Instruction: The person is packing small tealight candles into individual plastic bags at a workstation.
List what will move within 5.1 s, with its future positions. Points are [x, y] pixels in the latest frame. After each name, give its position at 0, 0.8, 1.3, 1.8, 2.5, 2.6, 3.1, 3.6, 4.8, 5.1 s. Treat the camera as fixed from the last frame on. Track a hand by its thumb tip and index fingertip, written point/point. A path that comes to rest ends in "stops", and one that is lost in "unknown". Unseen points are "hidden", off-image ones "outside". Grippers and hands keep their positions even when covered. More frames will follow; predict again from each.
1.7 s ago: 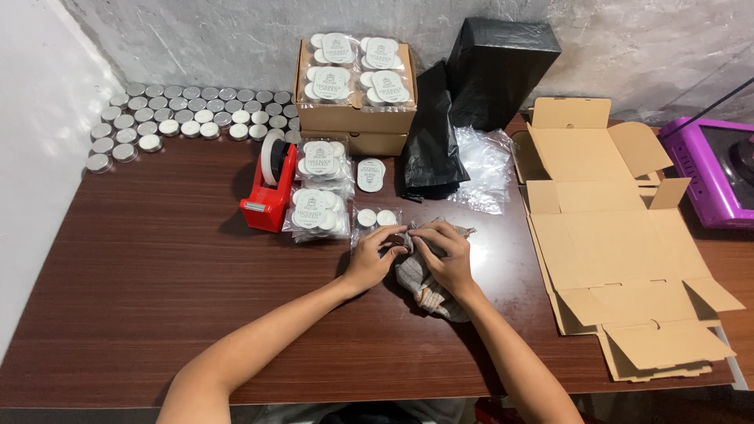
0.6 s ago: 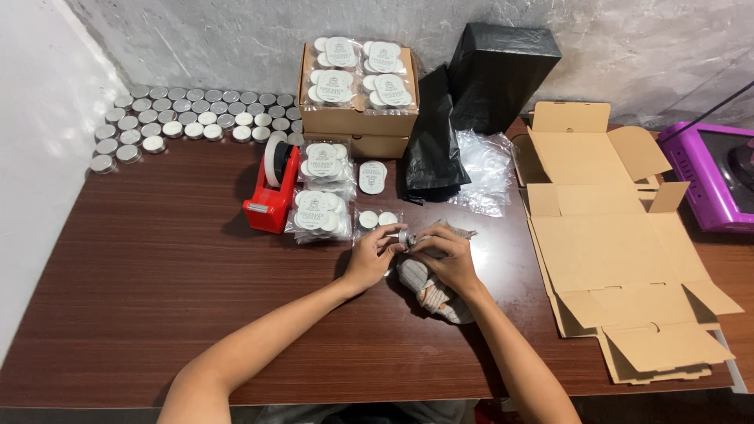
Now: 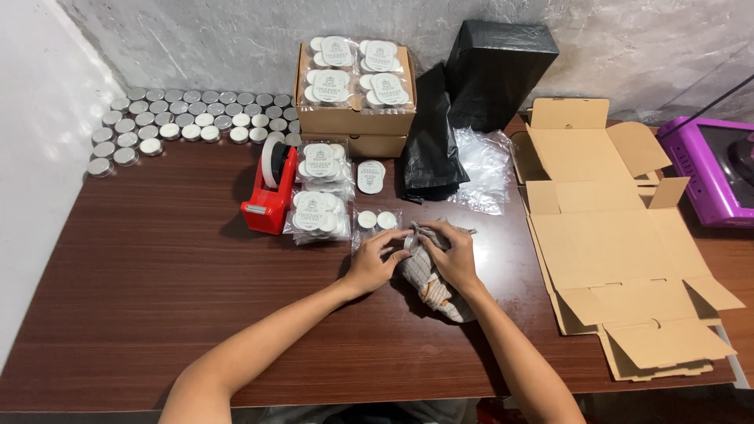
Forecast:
white tealight candle in metal cup: [409, 241] [400, 236] [406, 238] [403, 244] [396, 252] [399, 253] [418, 252] [449, 222] [376, 268] [372, 254]
left hand: [411, 250]/[412, 231] [403, 241]/[400, 225] [407, 245]/[406, 229] [412, 250]/[399, 215] [399, 242]/[395, 219] [397, 242]/[393, 218] [400, 259]/[399, 236] [362, 279]/[357, 263] [361, 263]/[359, 262] [359, 262]/[357, 261]
right hand: [416, 236]/[415, 223] [406, 251]/[407, 247] [415, 236]/[411, 226] [406, 255]/[409, 236] [403, 265]/[400, 242] [404, 267]/[399, 242] [423, 271]/[414, 241] [442, 233]/[449, 210] [376, 278]/[379, 270] [375, 271]/[375, 263]

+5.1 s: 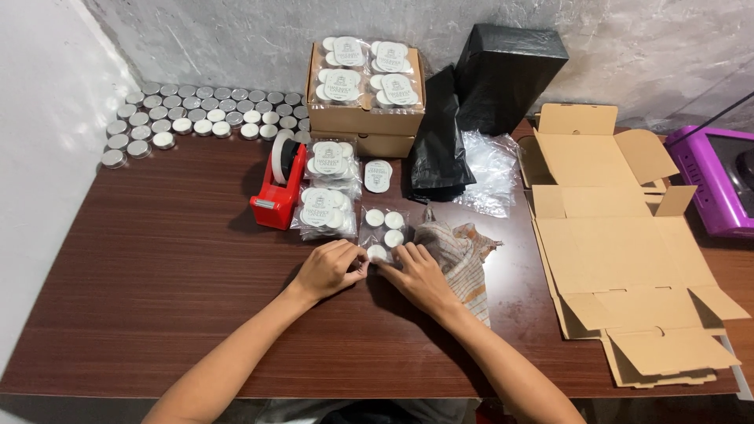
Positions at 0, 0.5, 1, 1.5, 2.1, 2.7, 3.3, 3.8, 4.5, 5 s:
white tealight candle in metal cup: [377, 253] [370, 236] stops
white printed label card: [377, 175] [377, 175] [377, 175] [375, 176] [374, 176] [409, 236] [388, 268] [387, 280] stops
left hand: [364, 260]/[362, 259] [366, 265]/[363, 262] [367, 273]/[359, 269] [365, 275]/[362, 268] [366, 275]/[362, 267] [368, 264]/[358, 247] [364, 279]/[375, 263] [365, 274]/[358, 270] [361, 262]/[360, 261] [365, 267]/[363, 262]
right hand: [380, 269]/[380, 262] [378, 275]/[386, 273] [396, 234]/[394, 219] [371, 194]/[378, 185] [385, 185]/[383, 182] [397, 246]/[411, 240] [394, 277]/[393, 273] [399, 282]/[399, 281] [388, 286]/[396, 288] [394, 289]/[400, 290]

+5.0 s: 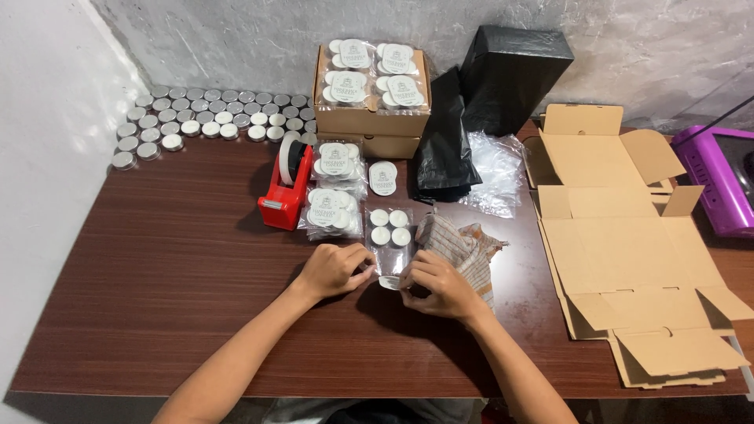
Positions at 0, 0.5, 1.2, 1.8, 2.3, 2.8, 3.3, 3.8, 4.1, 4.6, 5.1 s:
white printed label card: [391, 281] [395, 279] [390, 259] [393, 221] [388, 229] [387, 226] [391, 232] [391, 240] [389, 236] [385, 223] [385, 224]
right hand: [401, 288]/[407, 289] [401, 287]/[410, 288] [392, 274]/[399, 280] [394, 252]/[399, 244] [397, 250]/[405, 256] [395, 250]/[399, 243] [399, 254]/[396, 256] [396, 258]/[397, 255] [385, 257]/[400, 241] [395, 248]/[397, 250] [392, 249]/[397, 247]

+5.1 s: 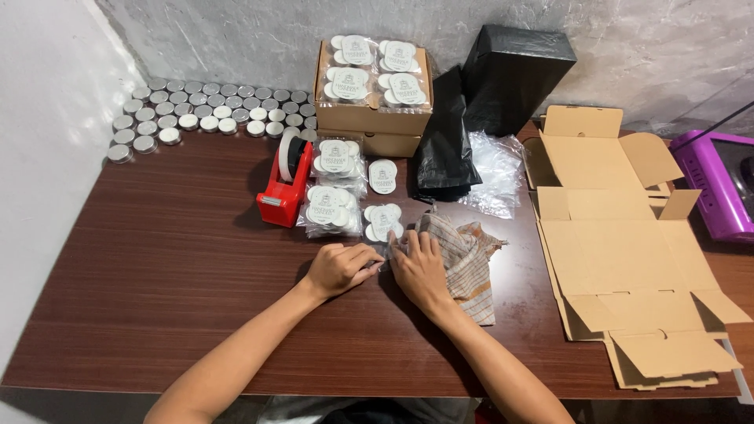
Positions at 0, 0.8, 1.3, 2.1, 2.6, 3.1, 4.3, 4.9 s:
white tealight candle in metal cup: [372, 232] [371, 235] [370, 236] [373, 239] [377, 272] [373, 264] hidden hidden
clear plastic bag of tealights: [382, 237] [384, 239] [383, 241] [385, 242] [390, 272] [383, 275] [379, 283] [381, 268]
left hand: [381, 263]/[377, 260] [375, 264]/[372, 261] [352, 258]/[358, 255] [358, 261]/[361, 257] [371, 256]/[369, 254] [359, 245]/[359, 240] [370, 277]/[366, 267] [370, 274]/[368, 268]
right hand: [392, 248]/[396, 246] [388, 261]/[391, 259] [407, 262]/[402, 254] [407, 266]/[409, 263] [422, 257]/[426, 254] [411, 247]/[412, 245] [389, 291]/[389, 274] [384, 284]/[383, 269]

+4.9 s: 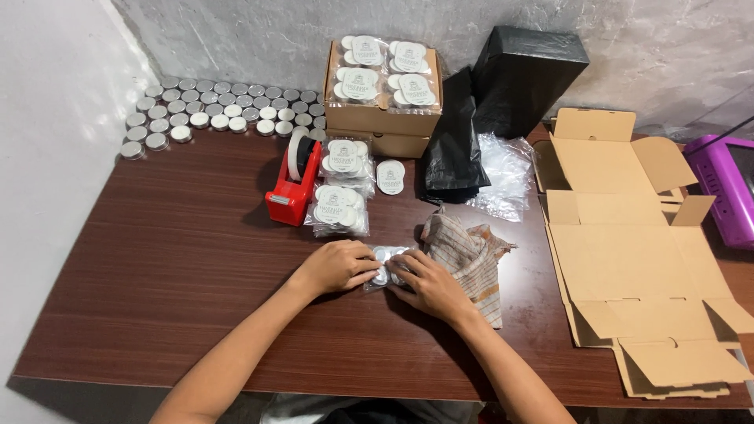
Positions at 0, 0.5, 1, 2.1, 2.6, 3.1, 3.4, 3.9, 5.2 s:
piece of clear tape: hidden hidden hidden [279, 203] [274, 207] [275, 208] [269, 211] [305, 226] [388, 263]
left hand: [376, 275]/[374, 268] [282, 177]/[274, 180] [280, 185]/[277, 194] [277, 204]/[278, 213] [277, 210]/[274, 220] [277, 210]/[271, 215] [272, 214]/[264, 216] [302, 234]/[305, 227] [388, 267]/[372, 248]
right hand: [391, 285]/[390, 270] [391, 286]/[385, 266] [392, 286]/[383, 262] [393, 287]/[386, 264] [393, 286]/[384, 263] [393, 286]/[385, 264] [393, 286]/[386, 263] [391, 287]/[390, 253] [394, 286]/[394, 263]

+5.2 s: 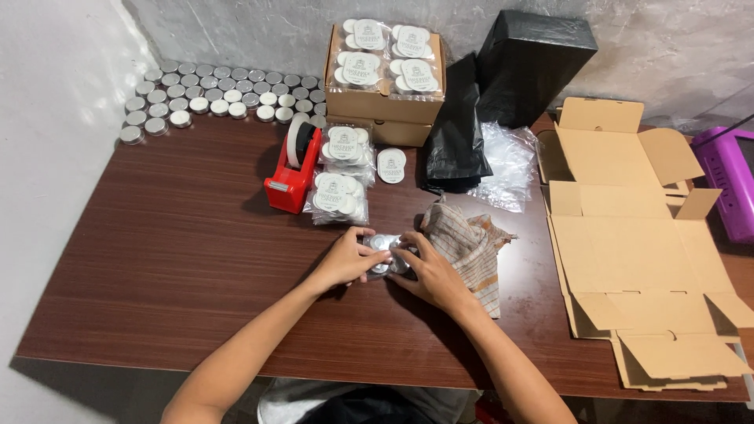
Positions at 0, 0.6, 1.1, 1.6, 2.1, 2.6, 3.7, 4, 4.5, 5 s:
clear plastic bag of tealights: [385, 254] [386, 256] [386, 256] [388, 256] [390, 273] [393, 251] [351, 195] [341, 194] stops
white printed label card: hidden hidden hidden hidden hidden [394, 246] [356, 193] [343, 190] stops
left hand: [387, 256]/[371, 236] [379, 280]/[380, 250] [378, 277]/[382, 251] [381, 273]/[382, 249] [379, 269]/[382, 247] [373, 265]/[385, 253] [347, 221]/[348, 170] [335, 224]/[338, 175] [337, 215]/[346, 180] [338, 214]/[330, 180]
right hand: [393, 275]/[393, 252] [391, 276]/[392, 255] [392, 275]/[387, 267] [400, 264]/[392, 250] [403, 268]/[406, 255] [406, 270]/[402, 259] [398, 286]/[412, 224] [399, 283]/[410, 231] stops

